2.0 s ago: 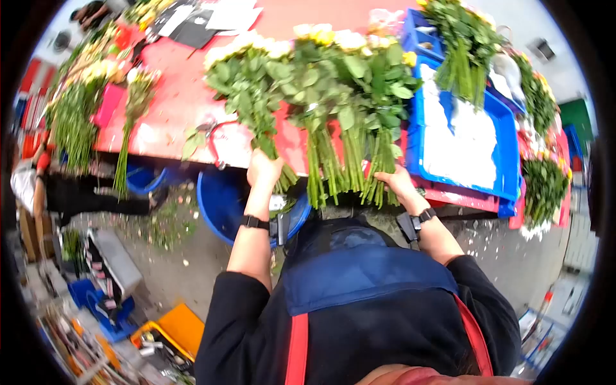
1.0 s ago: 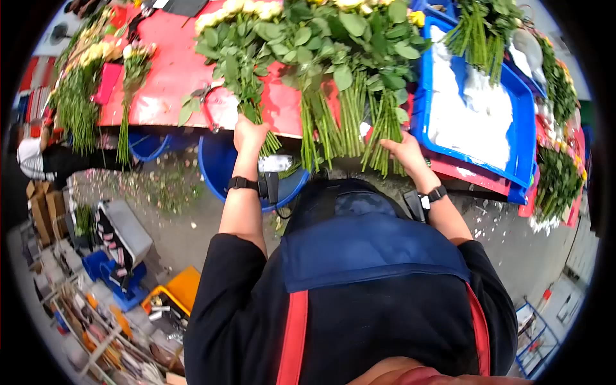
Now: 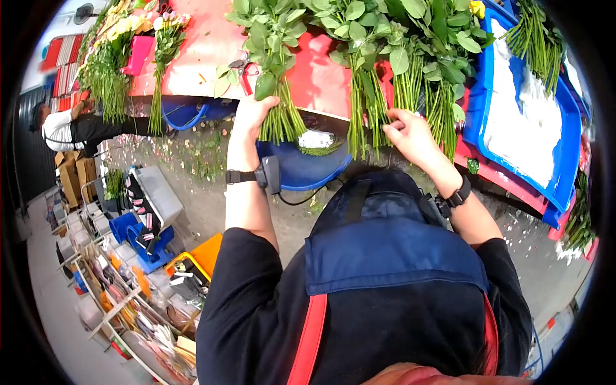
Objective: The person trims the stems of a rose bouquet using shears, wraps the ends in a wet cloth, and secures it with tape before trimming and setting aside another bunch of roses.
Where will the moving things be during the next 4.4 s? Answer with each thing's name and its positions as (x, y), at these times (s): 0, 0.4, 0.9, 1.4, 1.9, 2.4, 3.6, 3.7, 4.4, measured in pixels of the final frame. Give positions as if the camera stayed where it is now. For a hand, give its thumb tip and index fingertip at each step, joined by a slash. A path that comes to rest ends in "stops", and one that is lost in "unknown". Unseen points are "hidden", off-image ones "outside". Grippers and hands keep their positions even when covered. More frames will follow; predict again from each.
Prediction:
bunch of cream roses: (269, 53) (278, 42) stops
bunch of peach and yellow roses: (361, 60) (332, 49) stops
bunch of pink and cream roses: (409, 56) (409, 56) (392, 53) (392, 52) (390, 49) (391, 45) (395, 44) (395, 44) (390, 42)
left hand: (278, 99)/(279, 93) (347, 108)/(318, 83) (398, 115)/(380, 90) (390, 108)/(385, 93) stops
right hand: (386, 129)/(389, 118) (351, 122)/(350, 105) (401, 102)/(403, 91) (440, 119)/(445, 108) (444, 124)/(446, 103) (459, 124)/(464, 122) (547, 42)/(555, 46) (536, 39)/(543, 44) (544, 49)/(545, 50)

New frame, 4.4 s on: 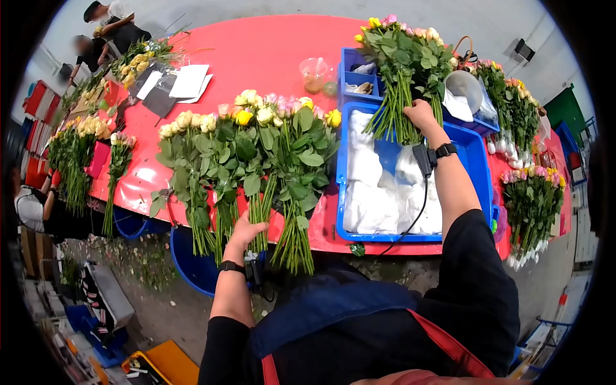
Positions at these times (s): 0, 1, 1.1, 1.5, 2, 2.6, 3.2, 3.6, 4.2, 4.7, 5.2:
small bouquet of pale pink and cream roses: (116, 171) (116, 171) (116, 171) (116, 171) (120, 175) (100, 239) (130, 255) (135, 261) (135, 262) (136, 263) (132, 267)
red-handled pruning shears: (170, 200) (170, 200) (170, 200) (170, 200) (167, 204) (154, 258) (166, 267) (179, 277) (176, 276) (173, 270) (172, 272)
left hand: (266, 225)/(261, 211) (249, 225)/(237, 215) (207, 225)/(205, 222) (113, 207)/(112, 206) (116, 198)/(114, 200) (109, 231)/(113, 233) (135, 244)/(140, 251) (143, 249)/(149, 255) (142, 252)/(146, 256) (143, 254)/(146, 258) (139, 256)/(141, 258)
right hand: (405, 109)/(410, 108) (374, 154)/(374, 137) (342, 182)/(340, 168) (160, 256)/(159, 238) (163, 220)/(163, 190) (143, 268)/(149, 255) (155, 271)/(160, 269) (167, 274)/(170, 274) stops

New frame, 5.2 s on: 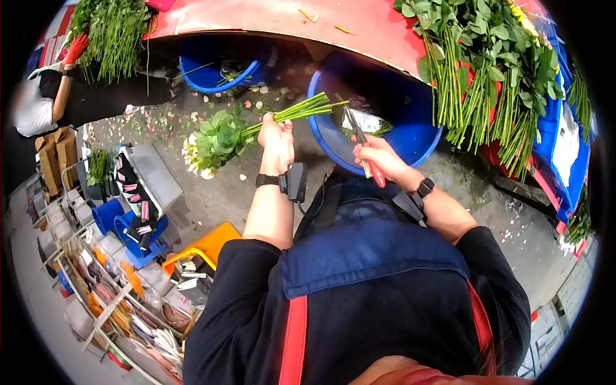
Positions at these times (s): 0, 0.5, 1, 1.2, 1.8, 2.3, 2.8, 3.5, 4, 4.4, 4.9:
small bouquet of pale pink and cream roses: (245, 133) (246, 130) (255, 119) (317, 134) (510, 279) (544, 244) (570, 209) (579, 210) stops
red-handled pruning shears: (362, 142) (360, 97) (376, 18) (376, 18) (376, 18) (376, 18) hidden hidden hidden hidden hidden
white wet cloth: hidden hidden hidden hidden hidden hidden (566, 179) (590, 189) (583, 182) (582, 182) (582, 175)
left hand: (269, 112)/(274, 116) (267, 109)/(271, 112) (292, 103)/(303, 107) (354, 151)/(360, 160) (504, 264)/(501, 252) (541, 228)/(536, 228) (560, 197)/(557, 197) (576, 194)/(574, 195) (581, 191)/(577, 194) (581, 182)/(579, 189) (581, 179)/(578, 184)
right hand: (355, 150)/(351, 142) (351, 103)/(358, 100) (347, 108)/(356, 81) (398, 170)/(404, 162) (514, 272)/(522, 258) (575, 222)/(574, 220) (568, 187)/(568, 185) (587, 192)/(591, 186) (585, 189)/(582, 173) (583, 185)/(579, 175) (584, 179)/(579, 171)

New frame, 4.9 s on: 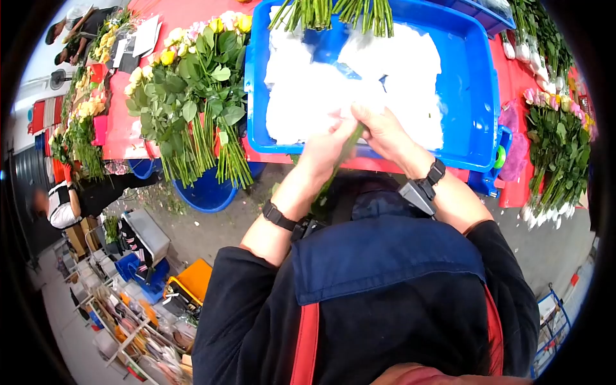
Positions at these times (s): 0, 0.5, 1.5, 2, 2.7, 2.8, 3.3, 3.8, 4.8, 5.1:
small bouquet of pale pink and cream roses: (325, 188) (277, 194) (276, 192) (257, 197) (295, 197) (317, 200) (403, 226) (454, 243) (427, 235) (421, 252)
white wet cloth: (361, 106) (298, 103) (313, 124) (285, 107) (338, 111) (360, 118) (466, 196) (511, 225) (496, 198) (497, 221)
small clear plastic bag: hidden hidden (339, 116) (284, 114) (335, 118) (355, 125) (464, 200) (508, 226) (492, 200) (493, 222)
left hand: (351, 117)/(362, 129) (290, 112)/(300, 115) (306, 135)/(312, 137) (270, 115)/(279, 112) (328, 152)/(325, 140) (353, 165)/(349, 135) (452, 216)/(442, 212) (491, 240)/(485, 238) (476, 219)/(469, 212) (472, 240)/(463, 233)
right hand: (353, 111)/(343, 107) (380, 105)/(380, 90) (339, 122)/(338, 121) (287, 164)/(291, 161) (338, 149)/(331, 151) (358, 159)/(354, 160) (490, 206)/(488, 204) (487, 245)/(486, 241) (482, 232)/(479, 232) (500, 241)/(492, 235)

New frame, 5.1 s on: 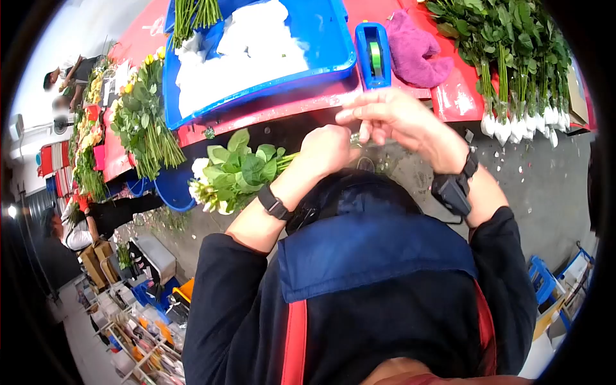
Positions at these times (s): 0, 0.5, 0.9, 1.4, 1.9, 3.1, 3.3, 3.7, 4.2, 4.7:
small bouquet of pale pink and cream roses: (274, 166) (285, 204) (283, 206) (253, 148) outside (473, 44) (466, 51) (452, 43) (452, 17) (438, 21)
white wet cloth: (377, 107) (382, 152) (360, 121) hidden hidden hidden hidden hidden hidden hidden
small clear plastic bag: (372, 111) (377, 156) (356, 127) hidden hidden hidden hidden hidden hidden hidden
left hand: (358, 147)/(343, 142) (361, 187)/(339, 192) (343, 171)/(329, 175) (358, 133)/(338, 123) (467, 137)/(483, 125) (203, 183)/(201, 177) (187, 182)/(185, 175) (201, 175)/(201, 167) (217, 169)/(215, 163) (215, 194)/(213, 190)
right hand: (360, 114)/(346, 114) (362, 151)/(350, 144) (355, 148)/(353, 137) (372, 133)/(372, 119) (481, 116)/(486, 109) (488, 93)/(500, 90) (464, 93)/(472, 88) (462, 89)/(473, 85) (453, 59)/(465, 60) (421, 50)/(428, 48)

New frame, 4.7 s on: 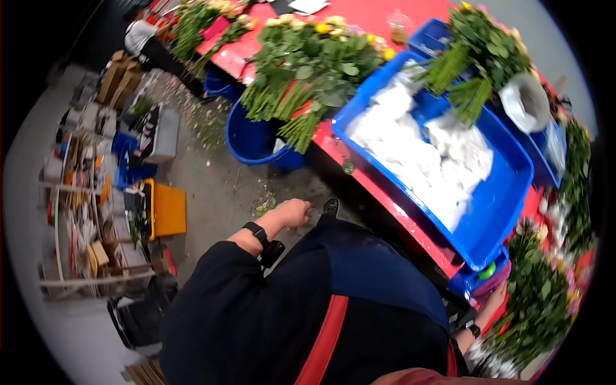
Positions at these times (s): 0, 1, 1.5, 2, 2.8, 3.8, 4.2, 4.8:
small bouquet of peach and yellow roses: (223, 40) (223, 40) (225, 43) (199, 54) (183, 108) (180, 128) (182, 137) (188, 139)
red-handled pruning shears: hidden (213, 54) (235, 58) (231, 63) (195, 91) (193, 103) (195, 112) (201, 113)
left hand: (306, 219)/(306, 211) (204, 57)/(206, 57) (226, 43)/(221, 39) (199, 48)/(199, 46) (180, 103)/(184, 102) (181, 122)/(185, 120) (180, 132)/(183, 131) (185, 134)/(189, 134)
right hand: (501, 282)/(504, 281) (207, 84)/(214, 79) (236, 71)/(252, 54) (236, 77)/(246, 60) (202, 100)/(206, 103) (202, 112)/(204, 115) (202, 122)/(206, 123) (207, 123)/(211, 121)

